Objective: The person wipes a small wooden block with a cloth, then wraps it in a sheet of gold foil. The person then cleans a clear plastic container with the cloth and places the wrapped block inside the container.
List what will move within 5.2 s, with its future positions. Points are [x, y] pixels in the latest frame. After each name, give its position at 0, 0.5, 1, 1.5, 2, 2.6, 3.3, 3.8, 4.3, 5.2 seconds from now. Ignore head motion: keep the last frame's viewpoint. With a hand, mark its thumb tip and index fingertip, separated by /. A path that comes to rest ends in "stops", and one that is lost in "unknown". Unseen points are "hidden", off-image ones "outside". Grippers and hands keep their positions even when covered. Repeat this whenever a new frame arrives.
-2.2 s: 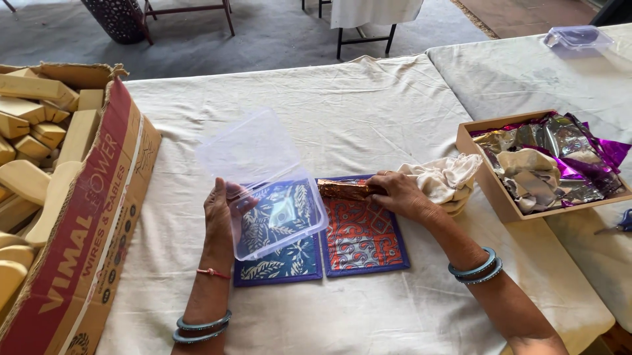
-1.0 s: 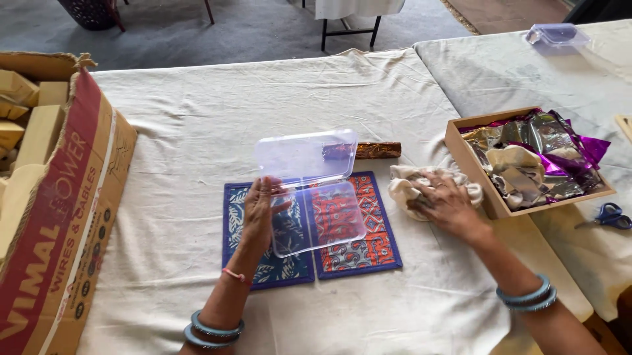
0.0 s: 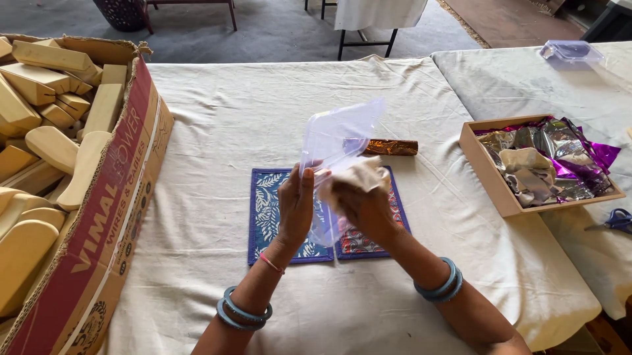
clear plastic hinged container: [334, 163] [339, 163] [341, 167] [333, 171] [328, 170] [352, 201] [364, 215] [355, 218] [352, 214] [339, 181]
cream wiping cloth: [357, 179] [336, 203] [356, 185] [318, 202] [381, 168] [376, 168] [380, 158] [367, 170] [365, 167] [368, 160]
left hand: [307, 167]/[319, 160] [306, 172]/[313, 162] [309, 165]/[317, 163] [314, 166]/[311, 155] [291, 158]/[302, 158] [318, 172]/[333, 174] [335, 184]/[348, 177] [317, 175]/[333, 180] [327, 181]/[332, 175] [307, 171]/[310, 158]
right hand: [335, 204]/[328, 193] [323, 220]/[327, 211] [347, 206]/[336, 199] [318, 228]/[306, 215] [404, 164]/[395, 154] [382, 158]/[383, 151] [361, 166]/[363, 153] [345, 200]/[335, 191] [340, 201]/[335, 194] [367, 180]/[368, 166]

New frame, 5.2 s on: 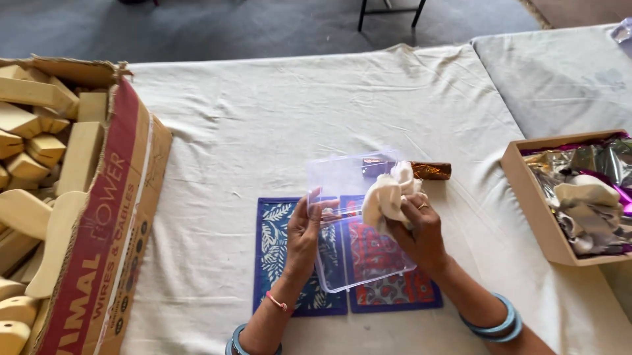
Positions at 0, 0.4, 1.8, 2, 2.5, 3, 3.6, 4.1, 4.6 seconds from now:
clear plastic hinged container: [355, 217] [360, 220] [356, 201] [355, 201] [354, 193] [352, 187] [363, 210] [335, 194] [351, 213]
cream wiping cloth: [391, 195] [397, 200] [422, 160] [444, 167] [439, 149] [446, 150] [353, 220] [366, 190] [382, 193]
left hand: [318, 205]/[322, 187] [316, 205]/[324, 191] [310, 186]/[319, 177] [310, 186]/[320, 178] [311, 180]/[321, 174] [307, 174]/[318, 166] [316, 201]/[332, 192] [296, 198]/[315, 184] [315, 202]/[334, 192]
right hand: [388, 216]/[390, 200] [405, 208]/[405, 193] [435, 156]/[437, 138] [445, 138]/[446, 130] [434, 123]/[429, 117] [449, 147]/[450, 133] [364, 222]/[359, 207] [363, 181]/[362, 166] [370, 163]/[371, 153]

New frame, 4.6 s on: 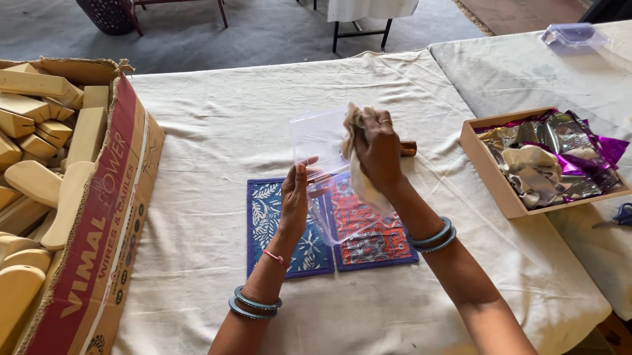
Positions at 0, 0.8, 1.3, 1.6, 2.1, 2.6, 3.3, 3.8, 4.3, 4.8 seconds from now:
clear plastic hinged container: [334, 176] [323, 145] [322, 153] [332, 157] [321, 151] [304, 139] [289, 157] [304, 157] [349, 190] [334, 171]
cream wiping cloth: [359, 156] [327, 186] [343, 186] [323, 222] [342, 195] [330, 234] [313, 235] [385, 178] [355, 198] [360, 193]
left hand: [301, 167]/[318, 160] [290, 161]/[302, 150] [293, 164]/[303, 151] [291, 169]/[299, 156] [285, 167]/[296, 168] [256, 161]/[274, 155] [266, 177]/[269, 175] [279, 171]/[279, 168] [316, 177]/[323, 170] [299, 165]/[303, 166]
right hand: [346, 131]/[347, 122] [316, 188]/[312, 167] [335, 180]/[342, 176] [318, 223]/[318, 218] [332, 194]/[344, 186] [333, 230]/[320, 217] [311, 251]/[309, 229] [405, 150]/[409, 142] [412, 166]/[398, 161] [431, 194]/[418, 189]

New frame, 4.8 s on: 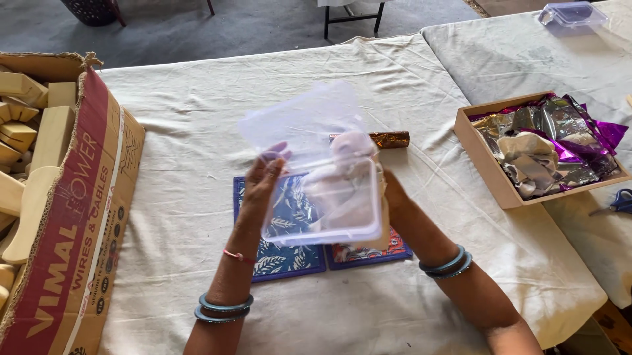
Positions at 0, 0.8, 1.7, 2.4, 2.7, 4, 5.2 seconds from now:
clear plastic hinged container: [318, 168] [306, 159] [277, 147] [244, 118] [286, 149] [332, 158] [339, 156]
cream wiping cloth: [348, 189] [353, 186] [319, 204] [338, 213] [332, 213] hidden hidden
left hand: [282, 162]/[287, 163] [279, 163]/[292, 153] [260, 167]/[255, 151] [221, 152]/[227, 134] [254, 157]/[266, 147] [309, 178]/[313, 155] [311, 178]/[315, 157]
right hand: [419, 189]/[407, 184] [385, 142]/[374, 140] [327, 200]/[332, 182] [344, 213]/[338, 189] [341, 229]/[339, 200] [320, 178]/[327, 168] [321, 187]/[326, 175]

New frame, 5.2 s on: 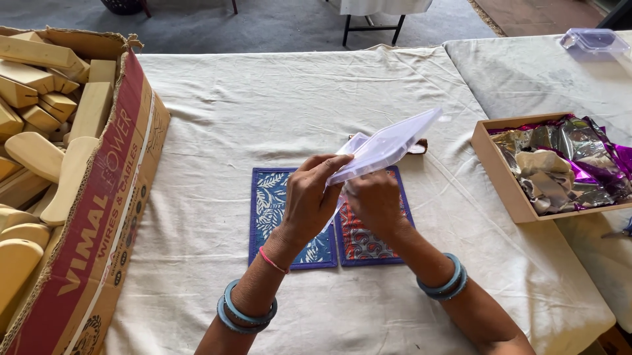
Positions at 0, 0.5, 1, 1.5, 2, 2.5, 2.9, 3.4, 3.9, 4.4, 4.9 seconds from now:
clear plastic hinged container: [375, 153] [318, 135] [315, 142] [324, 166] [327, 167] [330, 168] [329, 168] [327, 167] stops
block wrapped in gold foil: [407, 147] [407, 147] [407, 147] [407, 147] [407, 147] [381, 148] [371, 147] [369, 150] [297, 192] [304, 181] [322, 179]
cream wiping cloth: hidden [329, 217] [351, 174] [379, 193] [431, 178] [472, 192] stops
left hand: [345, 173]/[352, 152] [296, 148]/[300, 138] [288, 143]/[298, 140] [290, 154]/[290, 148] [293, 168]/[280, 148] [295, 170]/[282, 147] [294, 169]/[281, 147] [295, 167]/[281, 146] [286, 160]/[279, 145] [294, 164]/[278, 145] [295, 167]/[272, 145]
right hand: [344, 185]/[350, 173] [320, 217]/[315, 200] [346, 182]/[349, 166] [362, 187]/[372, 176] [417, 173]/[429, 166] [398, 149]/[397, 135] [390, 152]/[384, 141] [403, 153]/[400, 139] [332, 190]/[326, 177] [326, 185]/[319, 171] [364, 183]/[364, 165]

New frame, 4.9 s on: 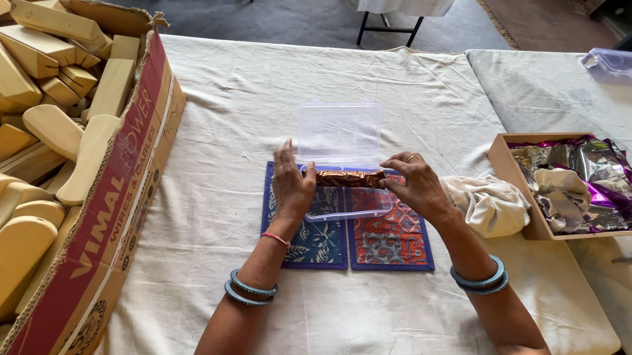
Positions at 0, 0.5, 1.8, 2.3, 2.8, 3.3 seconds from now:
clear plastic hinged container: [342, 164] [343, 166] [341, 163] [358, 147] [350, 121] [343, 115]
block wrapped in gold foil: [347, 178] [346, 181] [347, 176] [357, 160] [348, 135] [342, 130]
left hand: [312, 163]/[290, 138] [312, 185]/[308, 184] [313, 177]/[311, 177] [313, 158]/[309, 155] [312, 168]/[306, 162] [308, 169]/[301, 159]
right hand: [380, 186]/[381, 167] [374, 179]/[374, 172] [382, 172]/[384, 165] [394, 158]/[392, 160] [382, 134]/[383, 136] [395, 152]/[395, 157]

